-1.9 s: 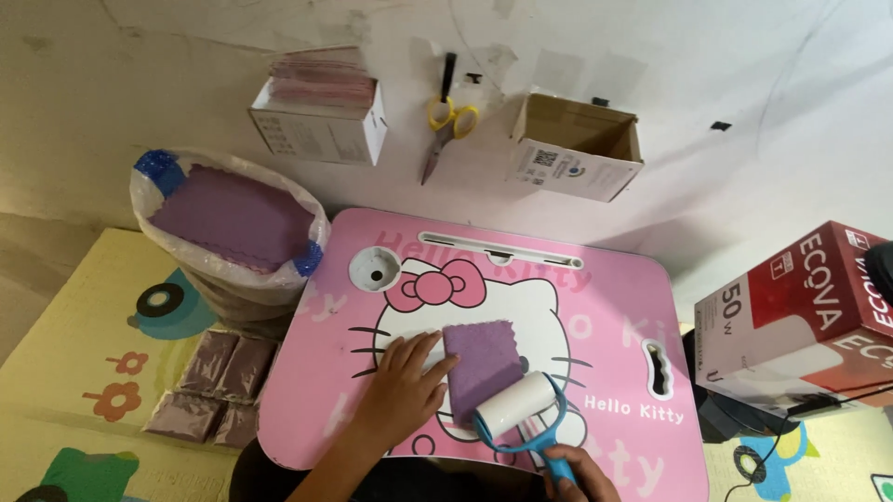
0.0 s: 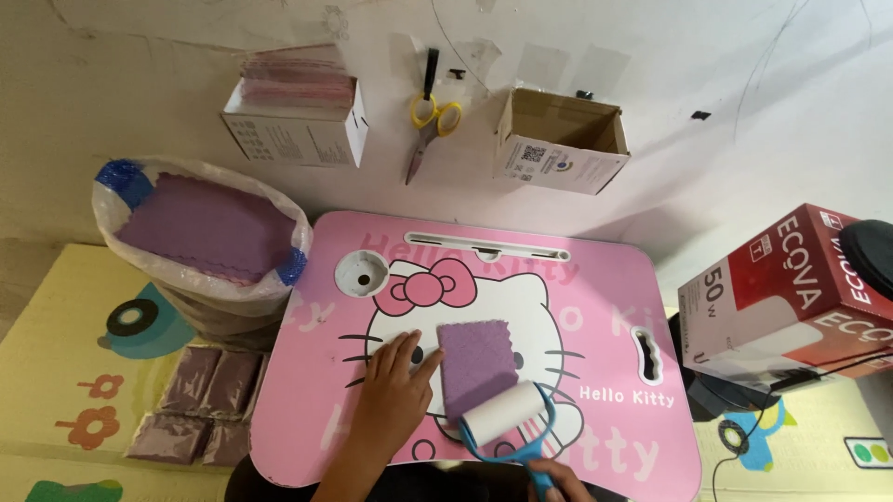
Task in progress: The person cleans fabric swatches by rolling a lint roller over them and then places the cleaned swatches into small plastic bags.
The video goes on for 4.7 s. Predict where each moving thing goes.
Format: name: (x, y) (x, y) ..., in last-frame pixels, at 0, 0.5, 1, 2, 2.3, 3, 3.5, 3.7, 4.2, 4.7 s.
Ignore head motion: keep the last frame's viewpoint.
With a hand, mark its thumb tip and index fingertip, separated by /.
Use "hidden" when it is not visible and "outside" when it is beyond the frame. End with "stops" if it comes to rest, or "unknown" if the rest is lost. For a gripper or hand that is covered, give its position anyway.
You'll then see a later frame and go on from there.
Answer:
blue lint roller: (504, 418) (452, 333) (499, 424) (495, 414) (496, 332) (486, 380) (481, 365) (497, 416) (486, 324) (500, 416)
left hand: (422, 378)/(441, 353) (401, 372)/(414, 328) (420, 384)/(445, 356) (420, 386)/(441, 352) (418, 383)/(438, 353) (422, 383)/(432, 342) (420, 380)/(430, 338) (421, 381)/(433, 343) stops
right hand: (545, 485)/(529, 461) (486, 375)/(467, 365) (517, 490)/(514, 465) (497, 480)/(495, 455) (496, 390)/(492, 368) (518, 439)/(498, 423) (508, 421)/(486, 408) (514, 477)/(509, 456) (496, 378)/(485, 357) (535, 486)/(521, 465)

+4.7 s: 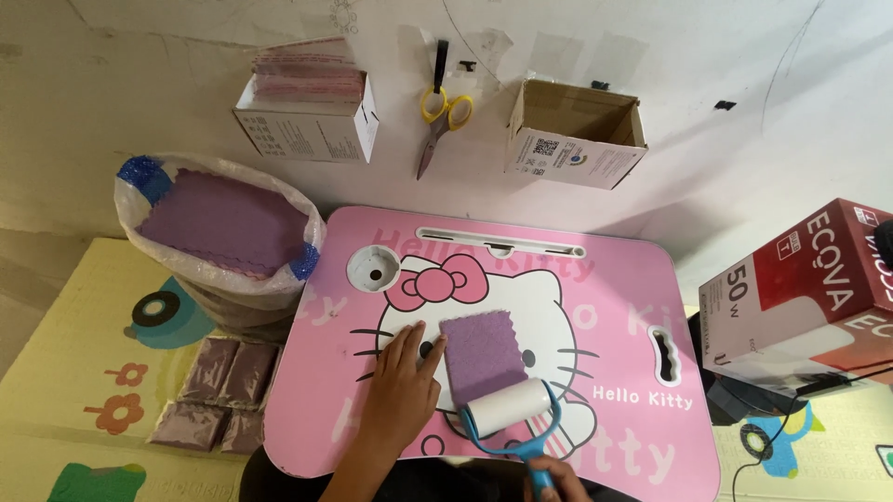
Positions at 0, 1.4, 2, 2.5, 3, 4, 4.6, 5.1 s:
blue lint roller: (509, 411) (488, 320) (499, 412) (491, 328) (499, 401) (576, 395) (690, 79) (586, 112)
left hand: (429, 375)/(444, 338) (426, 369)/(436, 334) (427, 373)/(444, 335) (426, 368)/(437, 334) (426, 372)/(443, 334) (430, 365)/(449, 335) (456, 316)/(458, 292) (454, 315)/(457, 294)
right hand: (543, 482)/(530, 461) (498, 376)/(487, 350) (507, 465)/(500, 442) (503, 390)/(494, 367) (512, 441)/(501, 420) (631, 474)/(618, 448) (732, 189)/(766, 136) (655, 89)/(635, 110)

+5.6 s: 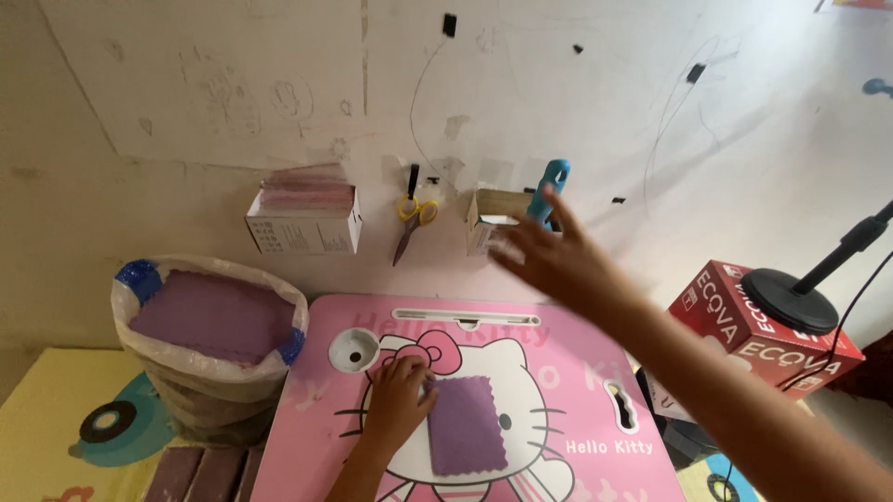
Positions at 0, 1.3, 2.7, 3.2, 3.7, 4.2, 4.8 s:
blue lint roller: (522, 218) (522, 218) (522, 218) (522, 218) (522, 218) (509, 217) (568, 132)
purple fabric swatch: (465, 425) (484, 414) (491, 420) (490, 425) (483, 435) (479, 428) (479, 428)
left hand: (434, 391)/(431, 380) (458, 391)/(459, 382) (446, 447)/(457, 440) (434, 420)/(459, 407) (443, 419)/(465, 403) (435, 411)/(453, 399) (435, 409)/(451, 399)
right hand: (535, 249)/(497, 252) (507, 398)/(500, 388) (519, 444)/(509, 438) (494, 501)/(478, 473) (501, 427)/(486, 404) (542, 202)/(534, 200) (622, 168)/(630, 173)

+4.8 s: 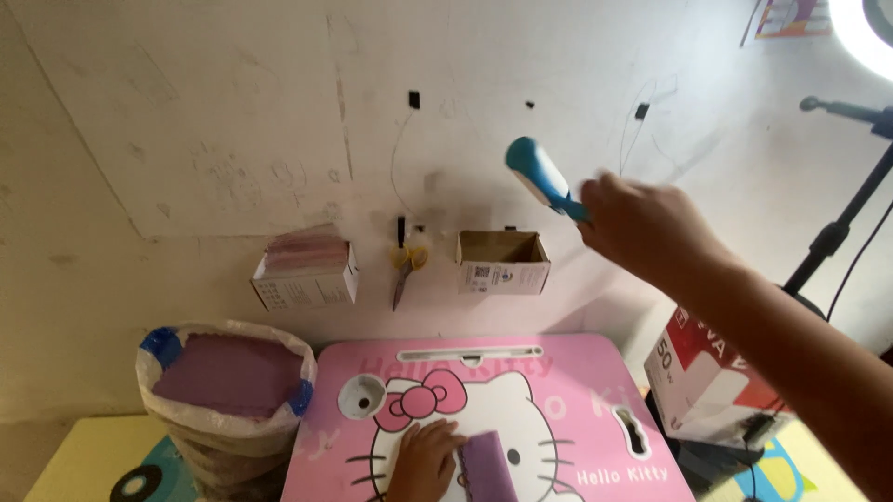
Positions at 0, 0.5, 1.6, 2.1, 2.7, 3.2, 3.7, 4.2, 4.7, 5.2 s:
blue lint roller: (540, 177) (551, 484) outside (484, 449) (476, 458) (489, 462) (518, 470) (492, 467) (519, 477) (519, 471)
right hand: (590, 207)/(598, 211) outside outside (539, 470)/(516, 457) (537, 455)/(513, 452) (547, 457)/(524, 454) (572, 469)/(551, 470) (545, 484)/(523, 475) outside outside/(533, 496)

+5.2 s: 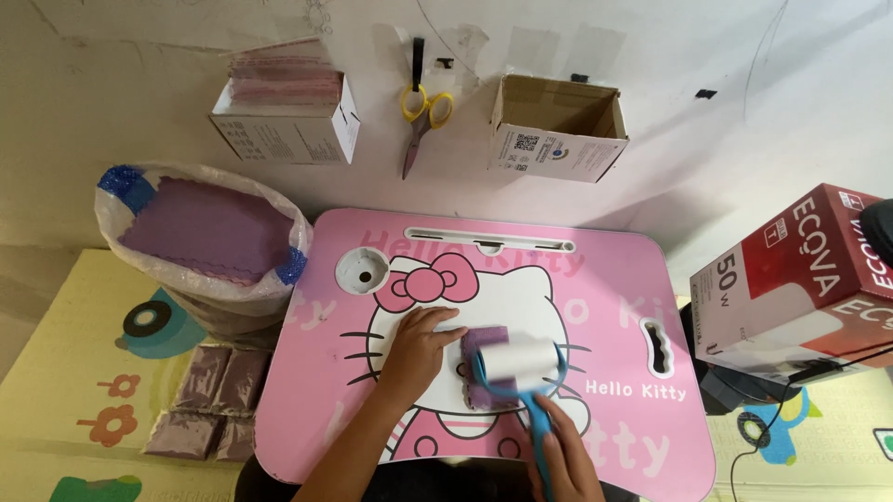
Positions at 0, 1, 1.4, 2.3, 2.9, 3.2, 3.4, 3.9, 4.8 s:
blue lint roller: (519, 364) (512, 371) (516, 368) (507, 377) (518, 381) (478, 361) (472, 359) (520, 394) (597, 371)
purple fabric swatch: (487, 368) (487, 368) (487, 368) (487, 368) (487, 368) (487, 368) (487, 368) (487, 368) (508, 412)
left hand: (440, 338)/(467, 329) (437, 339)/(465, 330) (439, 340)/(467, 329) (437, 339)/(465, 330) (438, 339)/(465, 330) (435, 339)/(463, 330) (436, 339)/(462, 331) (436, 339)/(465, 331) (482, 376)/(508, 356)
right hand: (547, 429)/(530, 396) (570, 410)/(544, 392) (546, 428)/(530, 394) (562, 419)/(540, 395) (578, 414)/(551, 395) (538, 390)/(510, 376) (531, 393)/(504, 377) (530, 456)/(524, 415) (617, 451)/(613, 413)

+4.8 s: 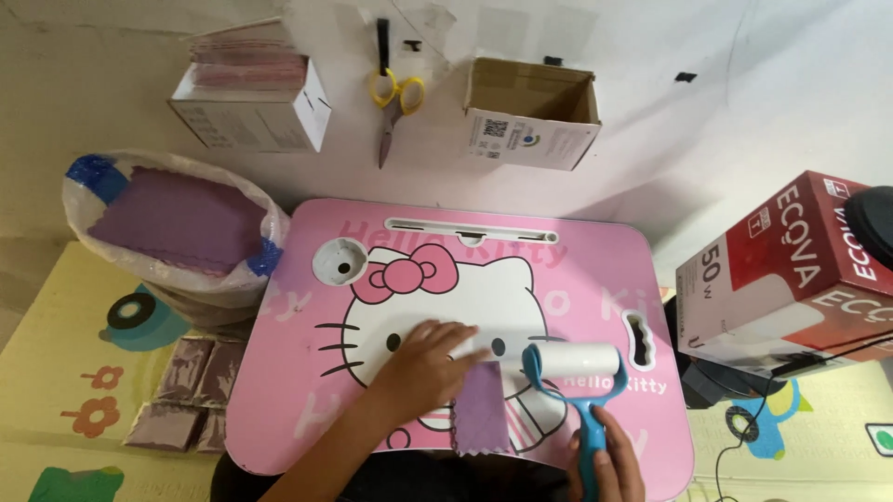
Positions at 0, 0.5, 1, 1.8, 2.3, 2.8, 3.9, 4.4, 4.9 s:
blue lint roller: (578, 365) (583, 335) (586, 336) (462, 348) (495, 375) (432, 334) (486, 367) (460, 347) (484, 382)
purple fabric swatch: (479, 407) (477, 407) (467, 363) (450, 359) stops
left hand: (461, 370)/(488, 350) (470, 382)/(489, 369) (434, 358)/(445, 355) (409, 318)/(427, 303) (428, 335)/(423, 331) (408, 314)/(419, 309) (432, 332)/(430, 323) stops
right hand: (596, 447)/(593, 408) (599, 409)/(595, 374) (600, 414)/(598, 378) (504, 405)/(489, 380) (549, 425)/(532, 403) (499, 362)/(472, 348) (538, 409)/(516, 390) (505, 395)/(487, 371) (507, 455)/(501, 418)

